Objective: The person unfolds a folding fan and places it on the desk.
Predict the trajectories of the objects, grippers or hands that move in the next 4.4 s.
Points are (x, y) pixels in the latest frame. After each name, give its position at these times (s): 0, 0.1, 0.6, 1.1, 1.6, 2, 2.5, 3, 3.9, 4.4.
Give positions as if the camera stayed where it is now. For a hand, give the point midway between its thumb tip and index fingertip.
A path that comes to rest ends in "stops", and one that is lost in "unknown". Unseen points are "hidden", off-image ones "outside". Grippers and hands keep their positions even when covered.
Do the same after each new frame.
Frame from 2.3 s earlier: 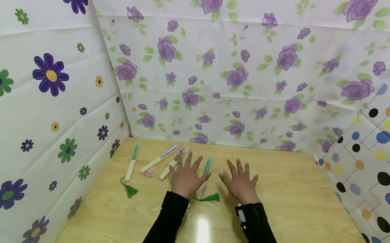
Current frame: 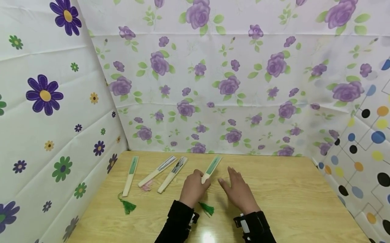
green folding fan with green tassel: (205, 178) (208, 177) (221, 175) (220, 174) (222, 168) (222, 166) (220, 167) (219, 162) (218, 160) (217, 160)
left hand: (204, 177) (209, 175) (219, 183) (216, 186) (216, 180) (215, 178) (213, 182) (211, 176) stops

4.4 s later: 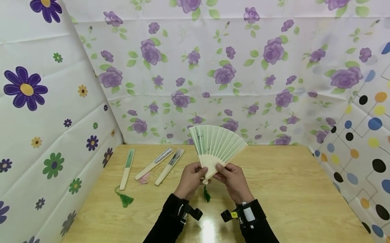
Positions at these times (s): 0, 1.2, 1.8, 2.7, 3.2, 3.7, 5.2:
green folding fan with green tassel: (213, 152) (211, 147) (211, 145) (210, 143) (210, 142) (210, 142) (216, 140)
left hand: (206, 166) (202, 163) (202, 162) (200, 160) (202, 160) (203, 161) (208, 161)
right hand: (213, 164) (214, 160) (215, 159) (215, 158) (218, 159) (217, 159) (226, 158)

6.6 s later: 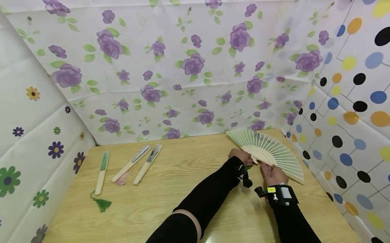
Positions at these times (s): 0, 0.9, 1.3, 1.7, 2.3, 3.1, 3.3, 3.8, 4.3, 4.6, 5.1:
white folding fan with birds and blossoms: (148, 164) (148, 164) (148, 164) (143, 165) (168, 171) (198, 156) (194, 154) (195, 149) stops
left hand: (248, 154) (232, 153) (160, 161) (147, 173) (165, 179) (199, 169) (197, 168) (197, 166) stops
right hand: (269, 163) (259, 164) (197, 165) (177, 168) (176, 167) (198, 151) (195, 152) (199, 153) (199, 152) (199, 151) (194, 154)

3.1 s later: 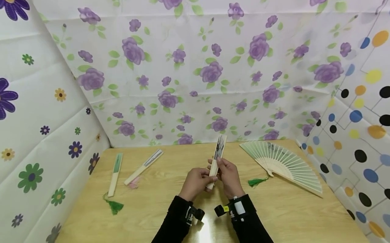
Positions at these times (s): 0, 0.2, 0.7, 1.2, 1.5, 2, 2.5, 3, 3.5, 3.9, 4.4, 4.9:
white folding fan with birds and blossoms: (216, 162) (212, 160) (213, 155) (213, 155) (212, 155) (211, 153) (211, 152) (211, 149) (213, 148) (209, 146) stops
left hand: (213, 176) (211, 175) (211, 173) (210, 173) (209, 172) (209, 171) (208, 169) (206, 165) stops

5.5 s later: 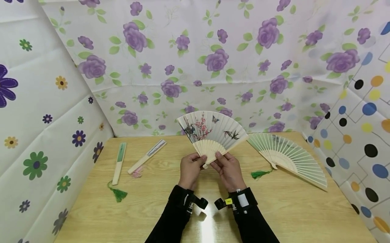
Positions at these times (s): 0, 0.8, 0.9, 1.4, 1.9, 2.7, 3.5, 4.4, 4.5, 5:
white folding fan with birds and blossoms: (211, 137) (210, 135) (211, 136) (209, 133) (210, 133) (210, 131) (210, 129) (237, 167) (243, 173) (249, 175)
left hand: (204, 154) (204, 154) (204, 154) (202, 152) (203, 152) (204, 152) (203, 151) (220, 176) (224, 179) (232, 183)
right hand: (214, 149) (214, 150) (214, 150) (214, 148) (215, 147) (217, 147) (222, 148) (252, 186) (256, 190) (264, 193)

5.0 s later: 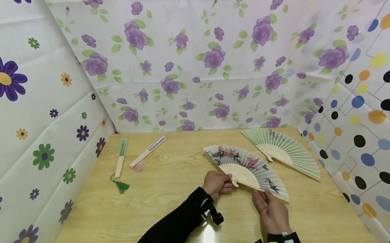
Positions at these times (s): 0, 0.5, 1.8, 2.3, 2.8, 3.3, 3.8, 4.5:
white folding fan with pink tassel: (148, 151) (148, 151) (148, 151) (150, 153) (173, 172) (196, 161) (202, 156) (201, 154)
left hand: (229, 175) (230, 174) (193, 152) (154, 156) (174, 173) (196, 160) (203, 161) (203, 161)
right hand: (260, 184) (263, 186) (238, 182) (184, 166) (185, 161) (196, 151) (201, 148) (201, 150)

